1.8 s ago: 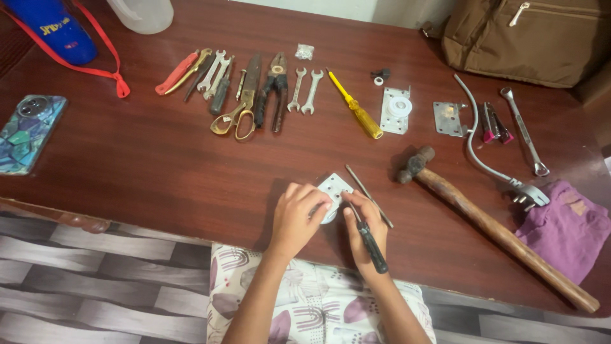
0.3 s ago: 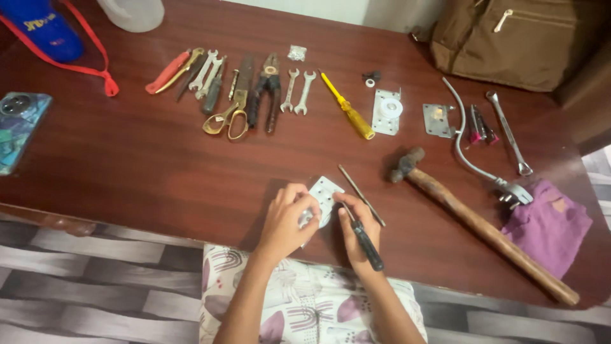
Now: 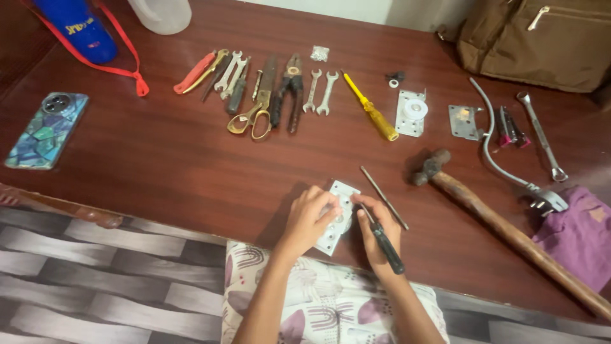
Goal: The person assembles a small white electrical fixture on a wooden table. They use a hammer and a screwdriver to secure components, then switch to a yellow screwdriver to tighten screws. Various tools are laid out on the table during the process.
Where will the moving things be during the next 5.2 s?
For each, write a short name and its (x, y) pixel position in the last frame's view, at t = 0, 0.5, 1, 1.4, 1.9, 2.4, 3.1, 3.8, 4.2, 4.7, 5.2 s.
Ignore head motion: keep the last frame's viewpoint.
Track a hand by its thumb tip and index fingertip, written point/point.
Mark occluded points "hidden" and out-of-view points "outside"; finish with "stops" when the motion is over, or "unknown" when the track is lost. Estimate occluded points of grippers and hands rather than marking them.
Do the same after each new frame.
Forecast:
white metal plate with roller: (335, 218) (331, 219) (331, 225) (331, 227) stops
right hand: (361, 210)/(359, 197) (359, 210)/(357, 197) (360, 210)/(359, 195) (360, 212)/(359, 197) (359, 212)/(358, 198) (360, 214)/(358, 199) (365, 222)/(357, 200) stops

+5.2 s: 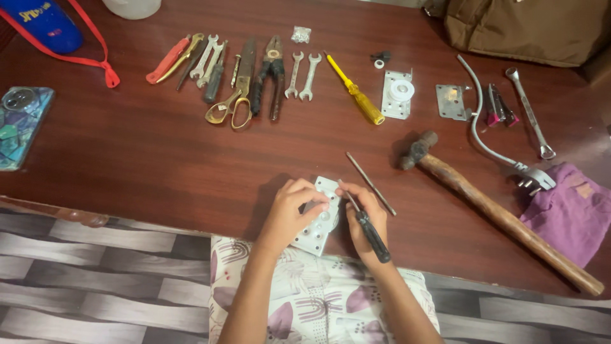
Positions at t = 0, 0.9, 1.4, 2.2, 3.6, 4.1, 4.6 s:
black-handled screwdriver: (366, 224) (367, 225) (366, 225) (367, 224) (387, 208) (381, 203) (394, 197)
left hand: (326, 207)/(325, 201) (324, 210)/(328, 206) (321, 203)/(323, 194) (324, 206)/(320, 185) (328, 202)/(322, 178) (326, 193)/(312, 193) (326, 195)/(315, 194)
right hand: (355, 208)/(344, 185) (356, 209)/(344, 185) (355, 209)/(344, 186) (356, 208)/(345, 185) (356, 196)/(345, 193) (350, 196)/(344, 198) (360, 193)/(352, 197)

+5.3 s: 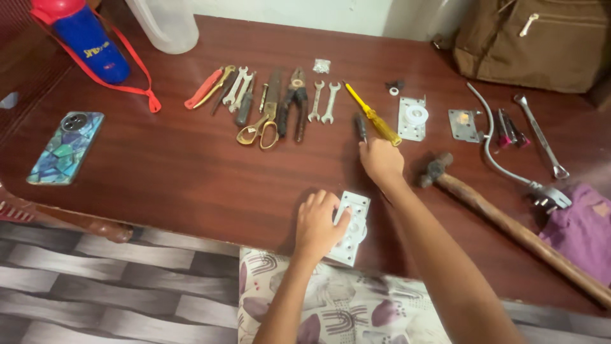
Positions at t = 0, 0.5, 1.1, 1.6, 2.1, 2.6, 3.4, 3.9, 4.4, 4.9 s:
black-handled screwdriver: (364, 140) (355, 130) (355, 128) (348, 106) (343, 103) stops
yellow screwdriver: (372, 115) (380, 110) (382, 110) (384, 113) (384, 110) (381, 110) (387, 114) stops
thin metal rod: (389, 200) (389, 200) (389, 200) (389, 200) (389, 200) (389, 200) (389, 200) (397, 200) (400, 167) (392, 173)
right hand: (361, 144)/(370, 149) (377, 138)/(377, 130) (360, 147)/(358, 140) (346, 124)/(346, 121) (342, 126)/(346, 111) (376, 127)/(376, 110) (384, 126)/(381, 114) (383, 186)/(390, 181) (402, 163)/(400, 165) (385, 174)/(389, 172)

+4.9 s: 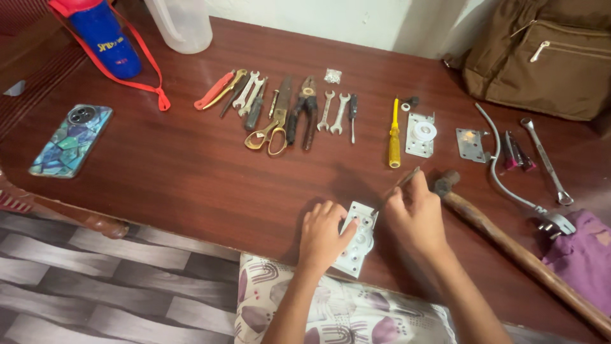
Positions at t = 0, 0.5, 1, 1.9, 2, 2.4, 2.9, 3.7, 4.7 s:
white metal plate with roller: (355, 240) (355, 239) (355, 237) (355, 236) (354, 237) (356, 237) (346, 223) (356, 231) (348, 224)
thin metal rod: (397, 188) (394, 185) (399, 183) (395, 188) (396, 191) (428, 191) (420, 200) (417, 230) (400, 253)
left hand: (357, 221)/(344, 220) (356, 220)/(344, 220) (356, 217)/(343, 219) (356, 216)/(343, 219) (355, 217)/(343, 219) (354, 215)/(342, 219) (336, 203)/(334, 203) (349, 238)/(345, 196) (337, 228)/(346, 193)
right hand: (395, 189)/(399, 186) (384, 198)/(384, 196) (396, 197)/(402, 174) (390, 190)/(385, 192) (390, 193)/(385, 194) (416, 192)/(407, 189) (413, 198)/(408, 191) (413, 220)/(390, 210) (384, 241)/(385, 238)

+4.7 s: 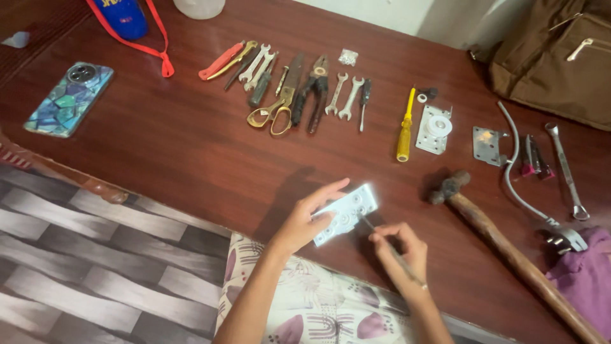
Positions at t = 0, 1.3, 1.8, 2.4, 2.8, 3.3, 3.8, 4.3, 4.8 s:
white metal plate with roller: (344, 214) (346, 224) (349, 226) stops
thin metal rod: (392, 250) (391, 244) (389, 250) (411, 233) (408, 220) (409, 219) (411, 220) (408, 225) (408, 226)
left hand: (331, 217)/(345, 182) (334, 223)/(345, 181) (335, 223)/(348, 185) (339, 220)/(348, 192) (339, 221)/(348, 194) (339, 221)/(349, 196) (339, 220)/(350, 196) (341, 225)/(358, 217) (344, 225)/(355, 220)
right hand: (379, 234)/(380, 232) (371, 237)/(373, 238) (371, 241)/(374, 240) (387, 224)/(386, 212) (387, 221)/(378, 217) stops

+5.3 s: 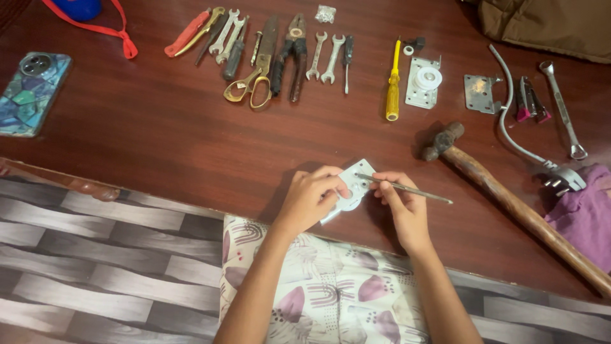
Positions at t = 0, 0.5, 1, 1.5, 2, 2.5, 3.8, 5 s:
thin metal rod: (404, 188) (412, 187) (408, 192) (405, 193) (409, 198) stops
left hand: (334, 193)/(343, 193) (332, 192)/(343, 180) (331, 191)/(346, 190) (332, 188)/(353, 172) (333, 187)/(350, 170) (335, 186)/(352, 173) (332, 190)/(353, 173) (332, 189)/(352, 183)
right hand: (385, 185)/(377, 180) (392, 185)/(384, 185) (387, 186)/(382, 188) (385, 185)/(381, 186) (387, 185)/(382, 183) (388, 191)/(382, 187) stops

